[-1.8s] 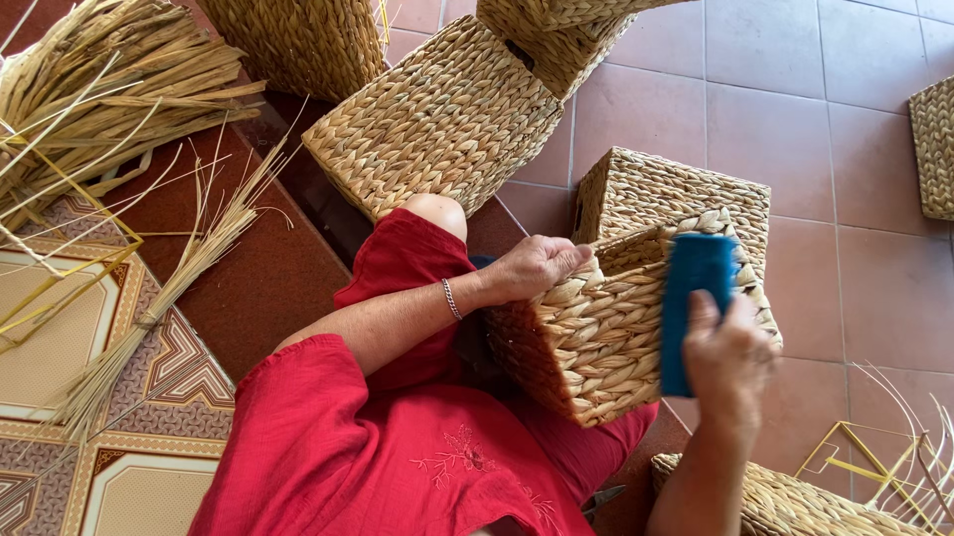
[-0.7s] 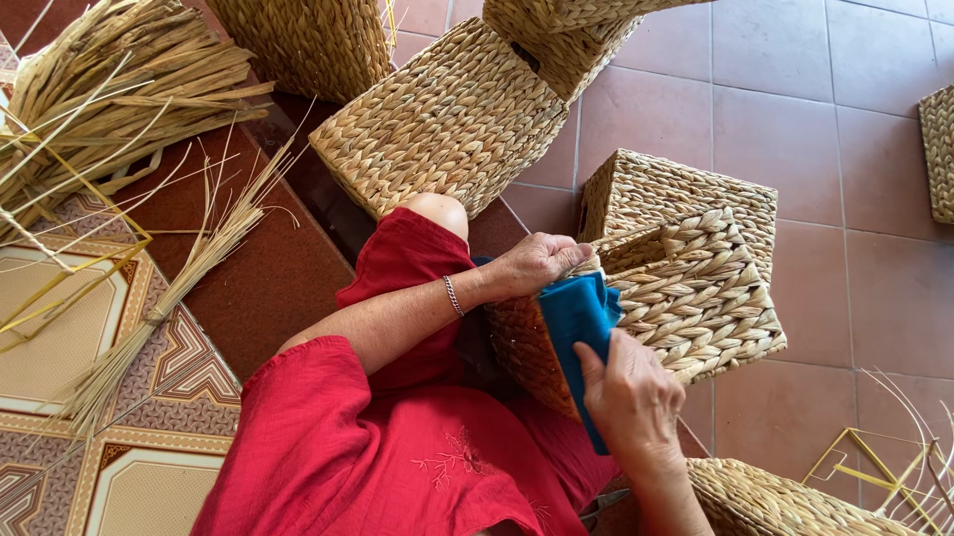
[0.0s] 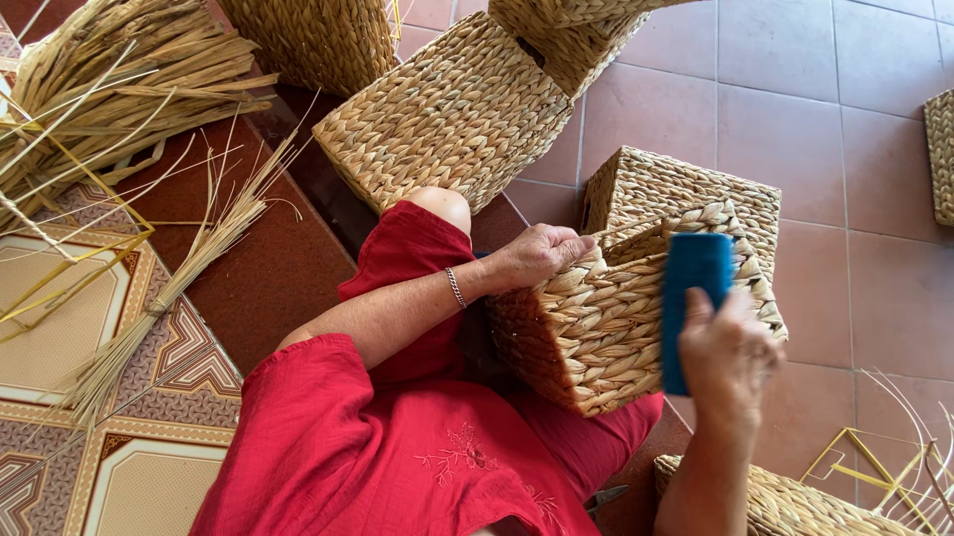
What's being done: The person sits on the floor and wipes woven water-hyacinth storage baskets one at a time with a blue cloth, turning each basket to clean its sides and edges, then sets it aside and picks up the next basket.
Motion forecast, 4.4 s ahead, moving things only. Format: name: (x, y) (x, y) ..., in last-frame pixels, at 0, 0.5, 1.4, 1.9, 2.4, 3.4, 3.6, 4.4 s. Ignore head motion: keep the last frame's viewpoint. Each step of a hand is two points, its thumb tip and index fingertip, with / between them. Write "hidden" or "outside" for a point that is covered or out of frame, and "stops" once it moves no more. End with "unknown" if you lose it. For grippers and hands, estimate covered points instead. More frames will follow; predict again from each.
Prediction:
woven basket with cut-out handles: (629, 310) (620, 314) (620, 309) (622, 305) (615, 306) (607, 305) (608, 301) (633, 288)
rolled blue cloth: (695, 302) (719, 291) (688, 306) (662, 306) (734, 297) (705, 301) (763, 285) (611, 324)
right hand: (694, 292)/(725, 311) (722, 279)/(757, 299) (692, 297)/(722, 316) (661, 300)/(688, 317) (734, 286)/(772, 305) (705, 293)/(740, 308) (766, 274)/(798, 295) (616, 321)/(643, 329)

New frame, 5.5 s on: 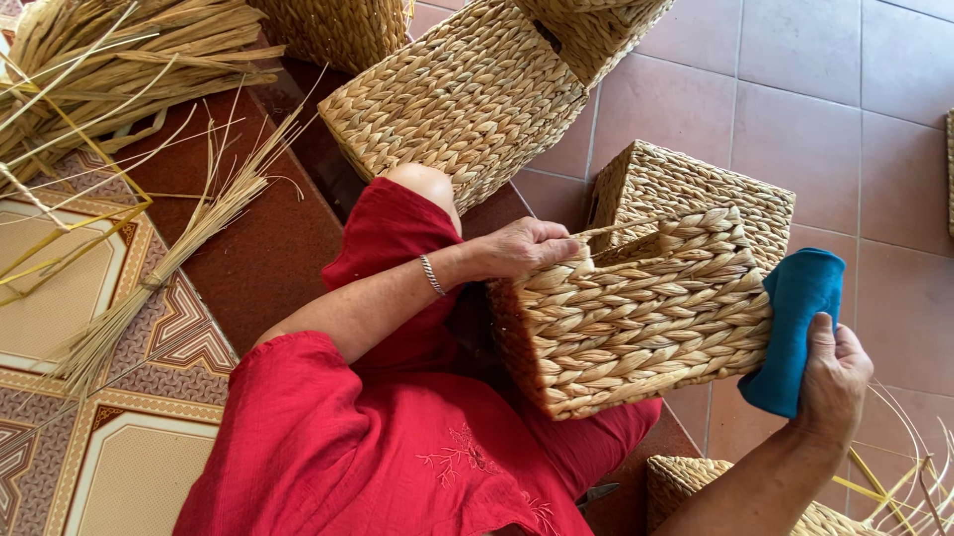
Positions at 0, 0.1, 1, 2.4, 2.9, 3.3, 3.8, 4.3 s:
woven basket with cut-out handles: (629, 313) (628, 315) (574, 387) (606, 321) (594, 319) (598, 313) (607, 317) (615, 309)
rolled blue cloth: (794, 328) (789, 333) (742, 435) (570, 325) (714, 300) (611, 317) (673, 310) (603, 311)
left hand: (577, 249)/(580, 259) (569, 252)/(571, 260) (555, 281)/(533, 302) (529, 268)/(515, 280) (525, 269)/(511, 281) (530, 261)/(523, 267) (576, 267)/(559, 283) (586, 255)/(573, 266)
right hand: (828, 318)/(801, 331) (825, 322)/(802, 340) (763, 429)/(747, 417) (558, 339)/(589, 325) (706, 300)/(739, 305) (604, 323)/(633, 320) (671, 310)/(694, 313) (591, 325)/(618, 318)

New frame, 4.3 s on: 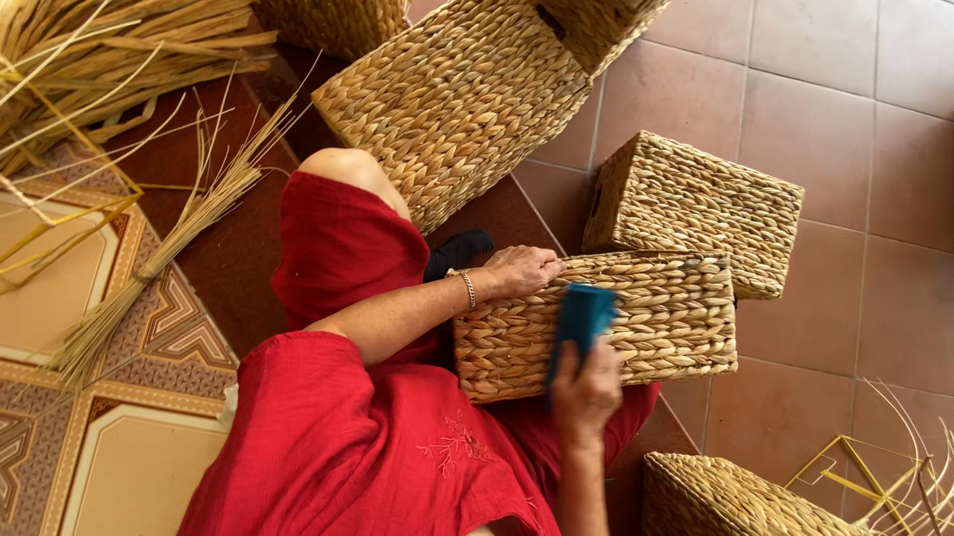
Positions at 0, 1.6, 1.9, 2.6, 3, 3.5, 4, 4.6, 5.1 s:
woven basket with cut-out handles: (596, 323) (585, 322) (602, 337) (587, 341) (600, 339) (588, 324) (612, 332) (606, 336) (626, 323)
rolled blue cloth: (581, 328) (716, 321) (624, 330) (685, 372) (577, 344) (651, 325) (713, 353) (658, 336) (757, 344)
left hand: (565, 264)/(553, 275) (561, 273)/(560, 278) (573, 266)/(552, 285) (572, 278)/(548, 295) (568, 272)/(556, 290) (599, 260)/(592, 268) (663, 294)/(663, 293) (661, 272)/(652, 285) (687, 272)/(676, 267)
right hand: (568, 343)/(598, 335) (707, 321)/(733, 326) (602, 354)/(630, 349) (699, 357)/(722, 367) (577, 376)/(600, 361) (635, 343)/(663, 342) (705, 355)/(729, 358) (651, 355)/(676, 351) (787, 344)/(767, 328)

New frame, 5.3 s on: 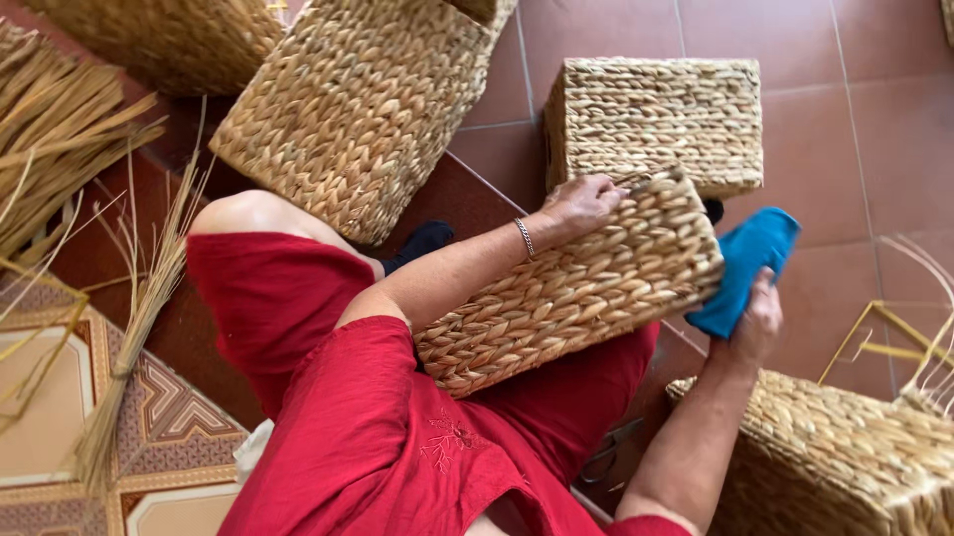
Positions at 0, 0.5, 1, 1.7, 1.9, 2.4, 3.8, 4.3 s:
woven basket with cut-out handles: (574, 286) (622, 309) (509, 359) (449, 310) (480, 291) (458, 334) (470, 343) (471, 362)
rolled blue cloth: (742, 268) (710, 422) (447, 493) (559, 230) (393, 350) (594, 255) (618, 269) (488, 341)
left hand: (634, 193)/(617, 200) (530, 242)/(557, 247) (435, 318)/(451, 313) (412, 255)/(412, 269) (420, 247)/(428, 268) (420, 271)/(430, 291) (424, 273)/(430, 305) (388, 304)/(403, 325)
right hand: (775, 265)/(757, 253) (705, 448)/(735, 434) (452, 499)/(472, 471) (540, 231)/(580, 227) (396, 367)/(423, 331) (571, 260)/(614, 261) (596, 270)/(642, 279) (491, 366)/(529, 349)

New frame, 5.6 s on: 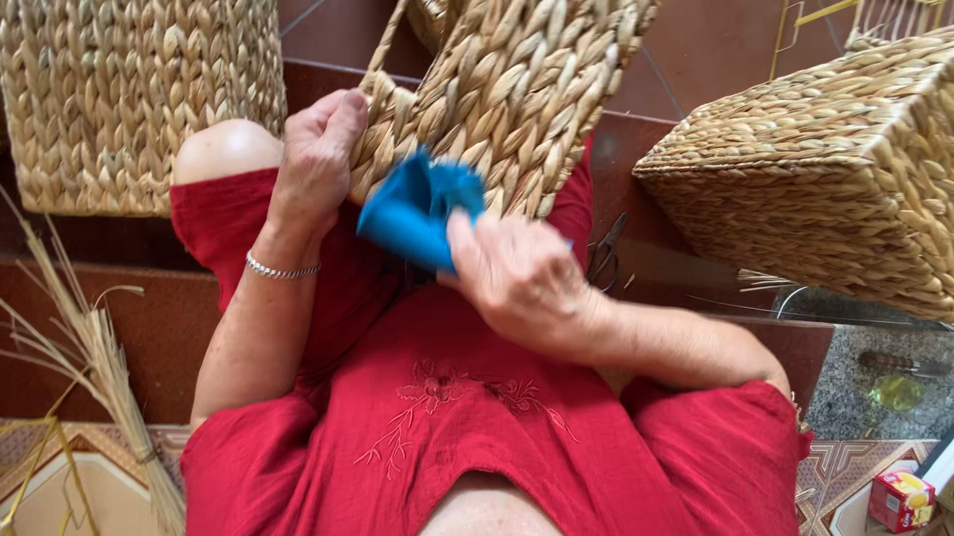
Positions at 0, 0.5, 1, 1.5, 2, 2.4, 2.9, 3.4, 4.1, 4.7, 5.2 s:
woven basket with cut-out handles: (499, 89) (499, 141) (475, 138) (563, 110) (513, 77) (483, 104) (467, 88) (474, 97) (471, 74) (462, 45) (462, 72)
rolled blue cloth: (420, 213) (531, 116) (599, 57) (644, 2) (624, 67) (567, 43) (445, 155) outside outside (414, 139) outside
left hand: (357, 96)/(386, 110) (365, 142)/(379, 160) (381, 62)/(390, 58) (487, 14)/(490, 76) (411, 109)/(416, 144) (363, 167)/(378, 158) (405, 136)/(398, 137) (400, 127)/(406, 148) (400, 94)/(404, 120) (396, 73)/(401, 115) (398, 83)/(404, 115)

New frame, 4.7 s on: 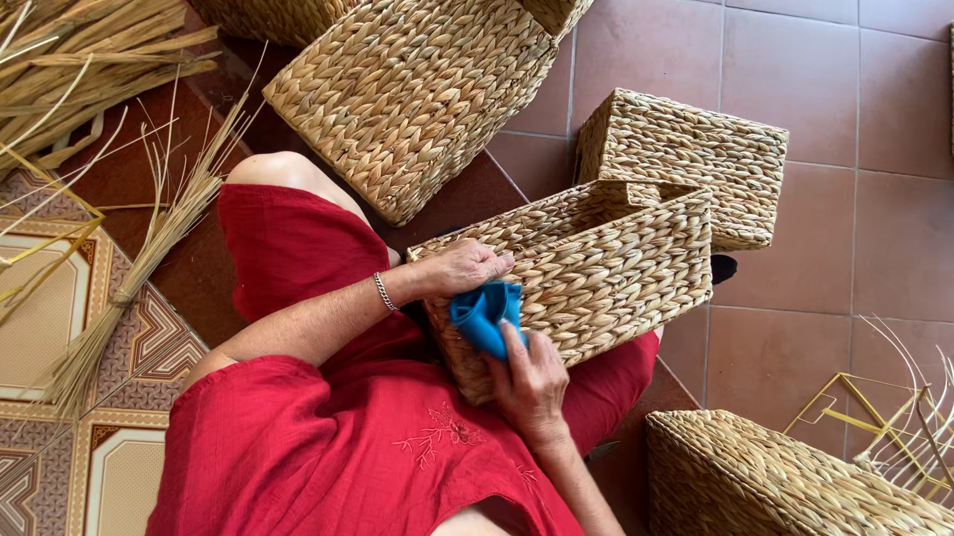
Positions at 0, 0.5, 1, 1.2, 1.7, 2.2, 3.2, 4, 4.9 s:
woven basket with cut-out handles: (569, 283) (555, 297) (567, 298) (558, 305) (558, 298) (565, 308) (549, 301) (546, 305) (536, 300)
rolled blue cloth: (487, 317) (695, 252) (511, 318) (621, 281) (623, 300) (645, 296) (646, 306) (667, 273) (649, 263)
left hand: (512, 261)/(490, 282) (508, 267)/(493, 284) (507, 274)/(500, 282) (506, 276)/(501, 285) (498, 275)/(493, 277) (481, 298)/(469, 301) (472, 262)/(459, 272) (477, 265)/(465, 278) (483, 261)/(471, 269)
right hand: (505, 340)/(521, 316) (691, 251)/(716, 255) (516, 341)/(541, 321) (617, 284)/(643, 281) (610, 301)/(637, 306) (642, 300)/(665, 308) (638, 305)/(654, 315) (660, 268)/(679, 284) (641, 264)/(662, 276)

